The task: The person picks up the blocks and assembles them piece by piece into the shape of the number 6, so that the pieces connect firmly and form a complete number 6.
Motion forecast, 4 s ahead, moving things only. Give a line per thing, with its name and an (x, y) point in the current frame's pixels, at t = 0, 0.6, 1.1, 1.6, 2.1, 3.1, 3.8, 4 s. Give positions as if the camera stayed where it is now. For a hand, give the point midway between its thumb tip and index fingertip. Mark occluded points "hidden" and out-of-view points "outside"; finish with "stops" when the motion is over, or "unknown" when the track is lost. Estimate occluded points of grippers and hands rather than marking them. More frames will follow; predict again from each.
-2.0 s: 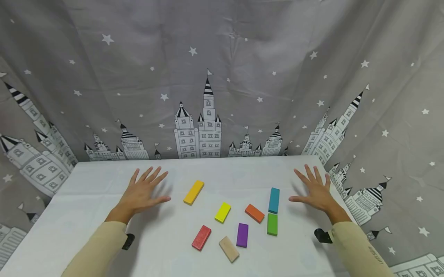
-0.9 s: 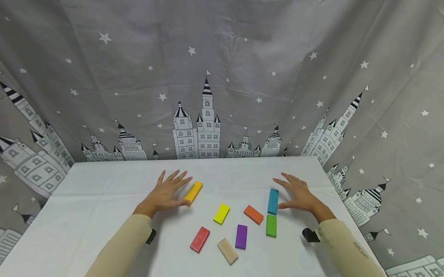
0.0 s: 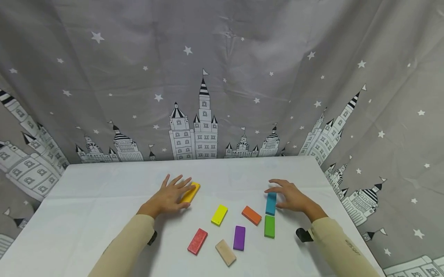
blue block: (271, 203) (271, 202) (270, 203) (267, 202) (257, 196) (233, 186) (219, 181) (215, 181)
right hand: (262, 199) (262, 204) (261, 205) (258, 203) (248, 197) (226, 187) (212, 182) (208, 182)

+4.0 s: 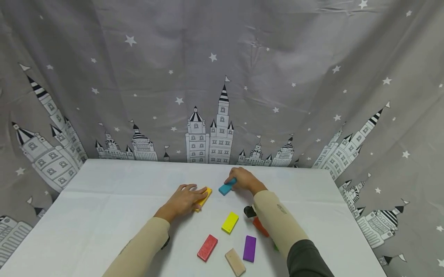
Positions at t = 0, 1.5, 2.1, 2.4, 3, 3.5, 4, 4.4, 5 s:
blue block: (228, 186) (216, 182) stops
orange block: (260, 227) (260, 227) (260, 227) (260, 227) (260, 227) (260, 227) (262, 225) (262, 224) (258, 218)
right hand: (220, 187) (208, 182) (211, 181) (219, 179) (232, 187) (243, 207) (249, 226) (250, 227) (246, 220)

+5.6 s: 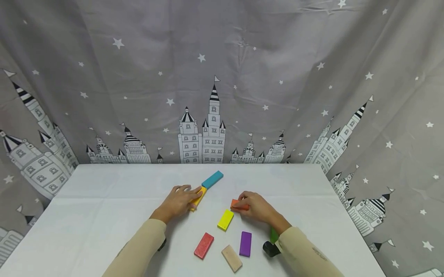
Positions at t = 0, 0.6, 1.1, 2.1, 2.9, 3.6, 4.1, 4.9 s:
orange block: (240, 206) (226, 204) (215, 207) (201, 217) stops
right hand: (227, 210) (215, 208) (202, 210) (190, 220) (190, 218) (213, 223) (217, 221) (216, 219)

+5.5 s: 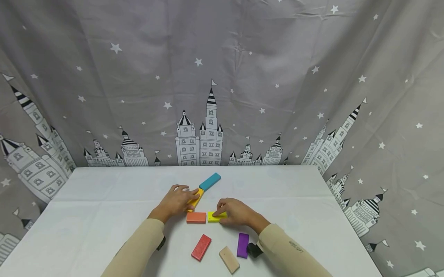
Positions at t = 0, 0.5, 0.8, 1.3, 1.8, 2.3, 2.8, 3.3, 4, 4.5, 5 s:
green block: (273, 233) (273, 233) (273, 233) (273, 233) (273, 233) (273, 233) (274, 234) (267, 230) (251, 221) (242, 218) (236, 219)
right hand: (208, 218) (206, 218) (206, 219) (212, 216) (238, 218) (257, 229) (260, 235) (254, 232) (239, 224) (230, 222) (223, 224)

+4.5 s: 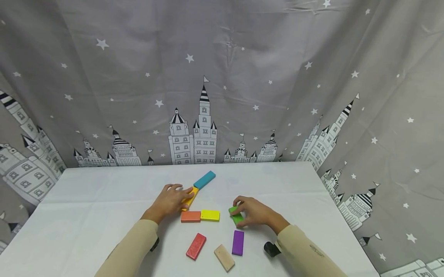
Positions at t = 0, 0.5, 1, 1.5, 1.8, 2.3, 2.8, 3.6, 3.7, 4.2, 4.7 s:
green block: (237, 216) (230, 218) (229, 221) (228, 223) (227, 223) (227, 226) (226, 226) (226, 226) (226, 226) (226, 226) (225, 223)
right hand: (224, 220) (218, 223) (216, 226) (215, 227) (215, 227) (214, 229) (213, 229) (213, 229) (213, 229) (213, 230) (222, 231)

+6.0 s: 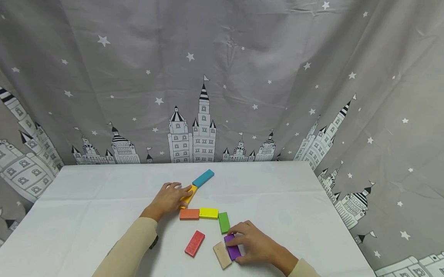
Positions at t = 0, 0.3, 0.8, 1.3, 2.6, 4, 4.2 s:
purple block: (232, 247) (226, 246) (218, 244) (217, 242) (214, 241) (221, 243) (221, 243)
right hand: (221, 251) (215, 251) (209, 247) (204, 247) (204, 245) (182, 253) (180, 254)

